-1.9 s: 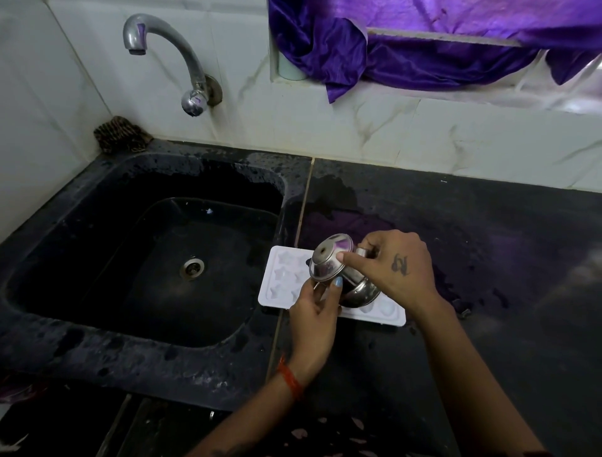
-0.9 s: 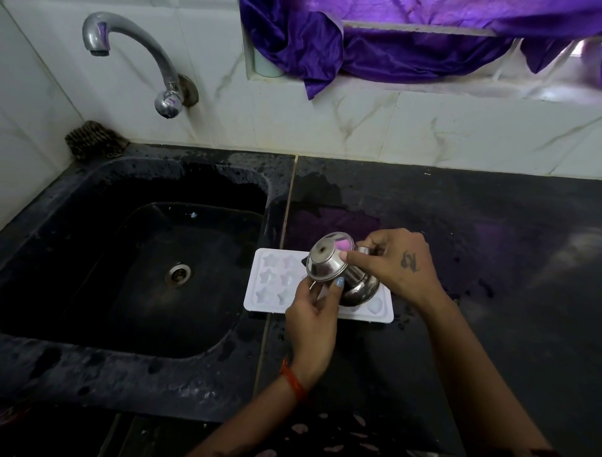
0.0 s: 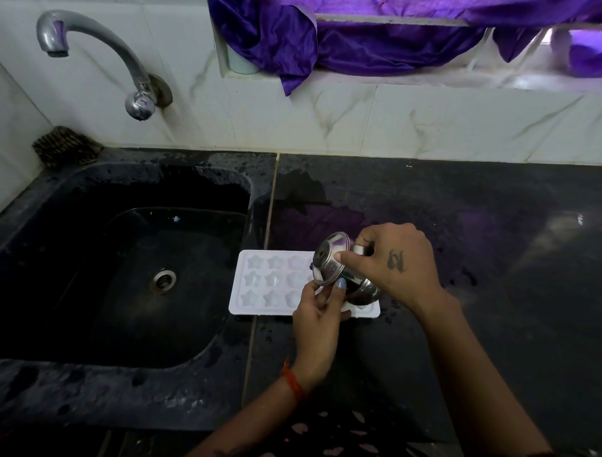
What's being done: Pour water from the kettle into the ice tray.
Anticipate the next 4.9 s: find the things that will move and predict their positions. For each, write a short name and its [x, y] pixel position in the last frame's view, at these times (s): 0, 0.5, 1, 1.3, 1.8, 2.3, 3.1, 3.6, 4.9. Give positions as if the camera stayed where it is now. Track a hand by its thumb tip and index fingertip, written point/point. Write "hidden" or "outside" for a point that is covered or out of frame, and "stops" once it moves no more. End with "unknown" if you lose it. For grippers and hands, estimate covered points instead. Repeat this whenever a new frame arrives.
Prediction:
small steel kettle: [346, 269] [349, 268] [362, 271] [363, 271] [365, 272] [383, 273] [392, 278] [401, 276] [418, 279]
left hand: [342, 282]/[338, 277] [351, 280]/[336, 272] [362, 284]/[351, 281] [358, 285]/[353, 281] [364, 284]/[356, 282] [384, 286]/[370, 282] [385, 291]/[378, 285] [401, 288]/[390, 279] [409, 292]/[407, 286]
right hand: [334, 245]/[358, 258] [344, 247]/[364, 260] [356, 248]/[379, 265] [354, 249]/[376, 264] [359, 251]/[381, 265] [380, 253]/[399, 267] [384, 254]/[410, 270] [401, 258]/[421, 273] [412, 258]/[434, 270]

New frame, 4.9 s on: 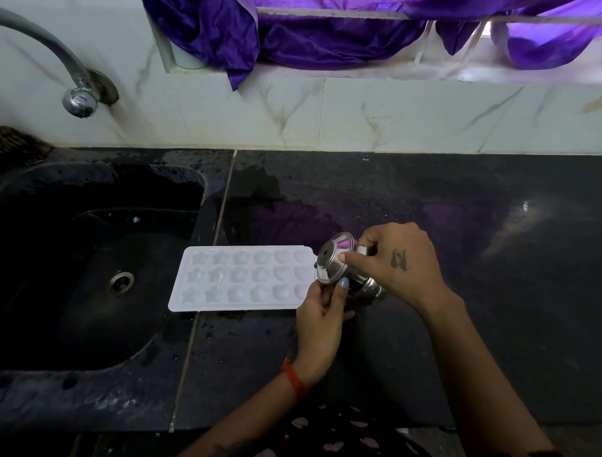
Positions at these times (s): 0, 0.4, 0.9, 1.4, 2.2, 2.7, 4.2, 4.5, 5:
small steel kettle: [349, 268] [342, 263] [295, 263] [229, 273] [216, 279] [235, 279] [263, 283] [267, 285] [269, 285]
left hand: [343, 280]/[344, 275] [341, 274]/[336, 271] [295, 275]/[288, 267] [229, 283]/[229, 280] [218, 290]/[218, 286] [236, 293]/[235, 289] [261, 299]/[261, 292] [264, 300]/[266, 294] [267, 300]/[268, 292]
right hand: [337, 246]/[362, 258] [336, 245]/[354, 257] [284, 244]/[306, 253] [205, 258]/[234, 259] [194, 265]/[222, 268] [213, 264]/[242, 269] [247, 267]/[271, 277] [246, 266]/[270, 276] [249, 267]/[276, 277]

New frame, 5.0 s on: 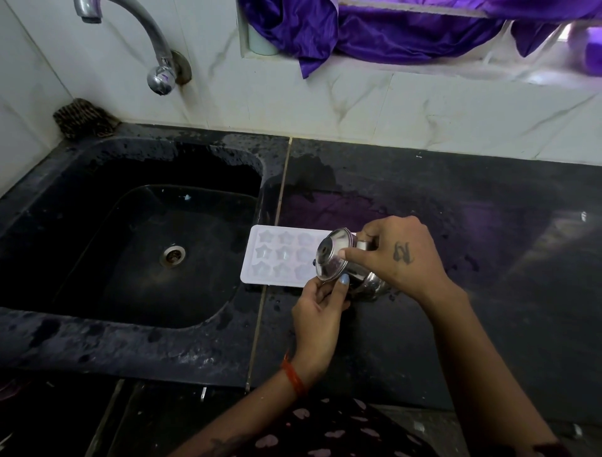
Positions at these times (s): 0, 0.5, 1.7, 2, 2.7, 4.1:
small steel kettle: [350, 264] [366, 265] [379, 266] [391, 269] [395, 272] [426, 276]
left hand: [344, 279]/[340, 273] [360, 280]/[353, 274] [373, 281]/[368, 276] [383, 285]/[379, 280] [385, 286]/[384, 283] [414, 290]/[414, 284]
right hand: [338, 245]/[362, 257] [360, 249]/[381, 261] [374, 248]/[397, 262] [383, 250]/[405, 264] [384, 252]/[405, 263] [414, 256]/[437, 268]

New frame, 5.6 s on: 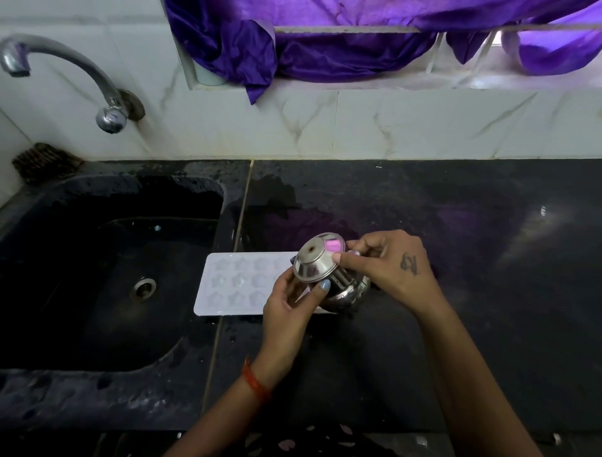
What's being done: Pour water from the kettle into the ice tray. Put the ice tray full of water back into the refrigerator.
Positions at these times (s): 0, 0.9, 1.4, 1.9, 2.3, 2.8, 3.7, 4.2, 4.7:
small steel kettle: [330, 270] [248, 202] [256, 177] stops
white ice tray: [268, 283] [268, 283] [268, 283] [268, 283] [268, 283] [267, 281] [255, 282] [202, 293] [81, 419]
left hand: [328, 286]/[313, 262] [252, 210]/[229, 190] [261, 185]/[234, 169] [266, 188]/[239, 172] [246, 206]/[220, 187] [211, 274]/[191, 255] [190, 291]/[195, 285] [127, 337]/[132, 326] outside
right hand: [332, 253]/[344, 261] [262, 186]/[269, 195] [271, 168]/[274, 173] [275, 170]/[278, 173] [279, 200]/[294, 185] [318, 272]/[333, 251] [318, 282]/[321, 269] [268, 264]/[267, 248] [155, 337]/[146, 319]

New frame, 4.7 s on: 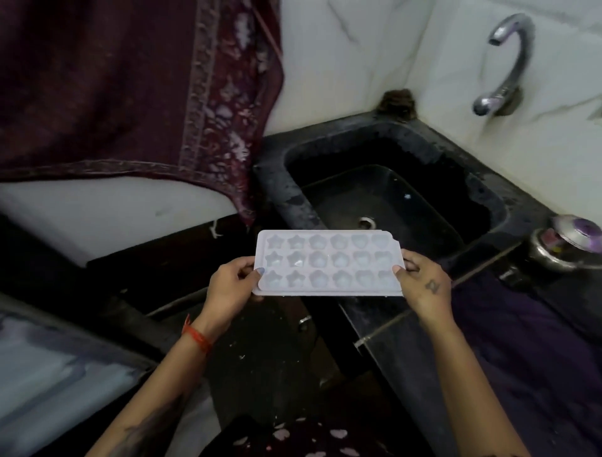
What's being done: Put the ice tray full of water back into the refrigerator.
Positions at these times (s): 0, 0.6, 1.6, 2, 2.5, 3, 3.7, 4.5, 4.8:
white ice tray: [328, 263] [159, 289] outside outside outside outside hidden hidden hidden
left hand: [260, 267]/[264, 258] [71, 338]/[78, 324] outside outside unknown
right hand: [396, 267]/[396, 251] [224, 264]/[224, 245] outside outside outside outside unknown

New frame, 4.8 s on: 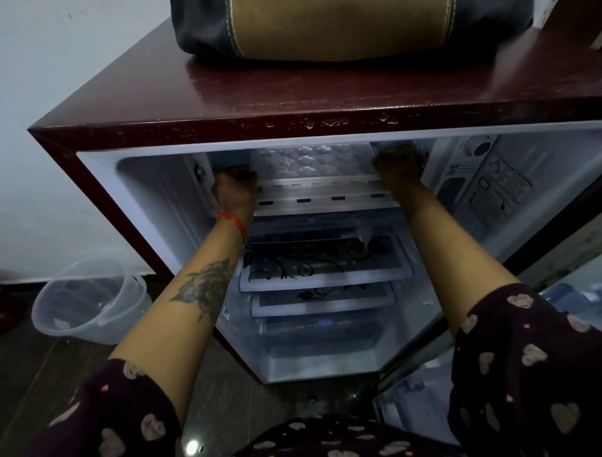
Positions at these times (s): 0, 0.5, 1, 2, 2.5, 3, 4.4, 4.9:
maroon refrigerator door: [569, 297] [569, 297] [569, 297] [569, 297] [569, 297] [569, 297] [590, 444] [484, 435]
left hand: [254, 175]/[250, 170] [265, 190]/[255, 178] [295, 263]/[274, 236] outside outside unknown
right hand: [378, 156]/[383, 159] [366, 167]/[371, 162] [338, 254]/[345, 228] outside outside unknown

